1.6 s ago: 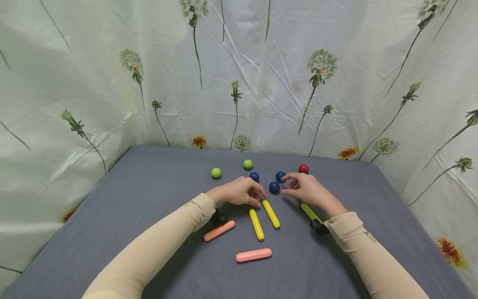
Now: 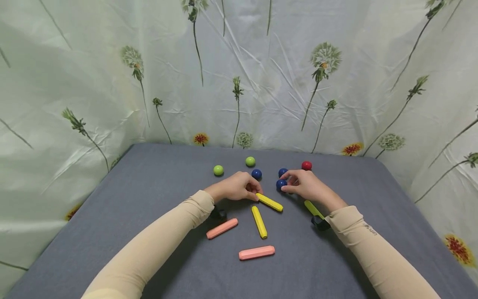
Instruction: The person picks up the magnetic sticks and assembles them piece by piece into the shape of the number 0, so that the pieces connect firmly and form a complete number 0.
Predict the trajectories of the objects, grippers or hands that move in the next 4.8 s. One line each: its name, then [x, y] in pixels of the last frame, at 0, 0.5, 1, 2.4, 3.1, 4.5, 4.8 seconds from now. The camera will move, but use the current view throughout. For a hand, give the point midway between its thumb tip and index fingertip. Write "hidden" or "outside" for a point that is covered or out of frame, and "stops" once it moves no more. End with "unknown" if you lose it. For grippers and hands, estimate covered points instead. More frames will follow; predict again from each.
yellow magnetic stick: [270, 202] [265, 192] [264, 187] stops
left hand: [258, 199] [253, 192] [252, 190] [254, 188] [256, 187] [256, 171] [257, 172]

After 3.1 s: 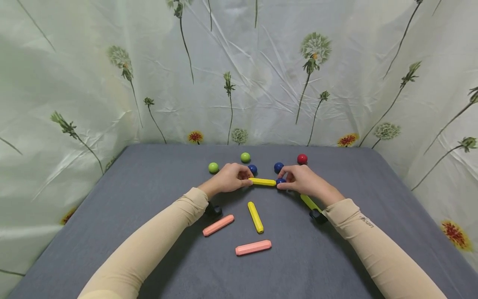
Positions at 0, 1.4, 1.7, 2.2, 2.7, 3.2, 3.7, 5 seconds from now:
blue magnetic ball: [252, 170] [252, 170] [253, 171] [252, 171] [250, 171] [246, 172] [242, 175] [243, 180]
left hand: [251, 183] [251, 167] [251, 168] [255, 171] [252, 171] [248, 173] [243, 176] [244, 182]

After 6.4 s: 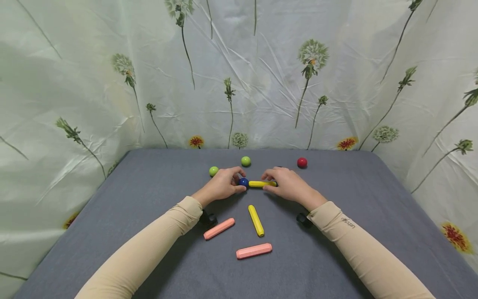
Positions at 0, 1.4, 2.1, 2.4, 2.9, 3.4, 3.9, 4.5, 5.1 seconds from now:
pink magnetic stick: [220, 228] [219, 228] [220, 225] [225, 216] [229, 207] [233, 203] [236, 199] stops
left hand: [244, 184] [226, 226] [223, 226] [226, 217] [228, 205] [232, 200] [234, 197] stops
right hand: [260, 186] [241, 184] [239, 184] stops

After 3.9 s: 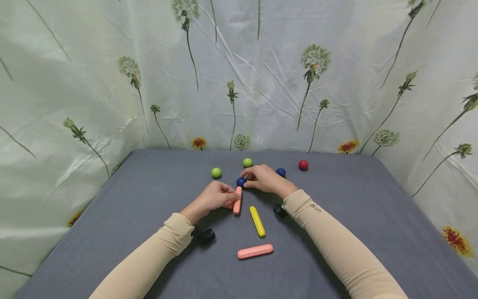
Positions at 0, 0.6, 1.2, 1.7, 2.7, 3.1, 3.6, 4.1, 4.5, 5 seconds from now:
green magnetic ball: [216, 173] [216, 173] [216, 173] [216, 173] [216, 173] [216, 173] [218, 173] [217, 173] [219, 170] [226, 172]
left hand: [236, 198] [237, 198] [238, 197] [235, 193] [214, 169] [212, 167] [216, 169] [217, 171] [219, 169] [226, 172]

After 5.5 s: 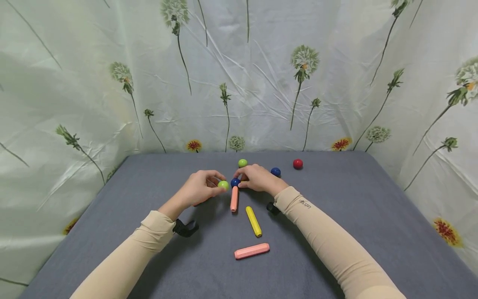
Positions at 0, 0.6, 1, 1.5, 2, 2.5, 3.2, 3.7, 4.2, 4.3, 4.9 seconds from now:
green magnetic ball: [223, 186] [228, 205] [230, 214] [231, 216] [231, 216] [233, 217] [233, 217] [231, 215] stops
left hand: [224, 187] [228, 207] [228, 216] [229, 219] [229, 219] [230, 219] [230, 219] [229, 217] [228, 216] [226, 216] [210, 206]
right hand: [234, 184] [233, 183] [233, 183] [233, 183] [233, 183] [233, 183] [232, 183] [231, 180] [229, 191] [228, 196] [226, 213]

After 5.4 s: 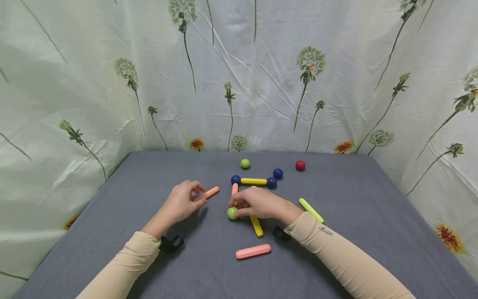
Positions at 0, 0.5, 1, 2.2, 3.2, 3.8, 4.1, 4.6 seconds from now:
pink magnetic stick: [207, 195] [207, 196] [207, 196] [211, 203] [222, 235] [226, 234] stops
left hand: [203, 198] [200, 199] [199, 200] [203, 209] [216, 240] [222, 239] [223, 238] [227, 236]

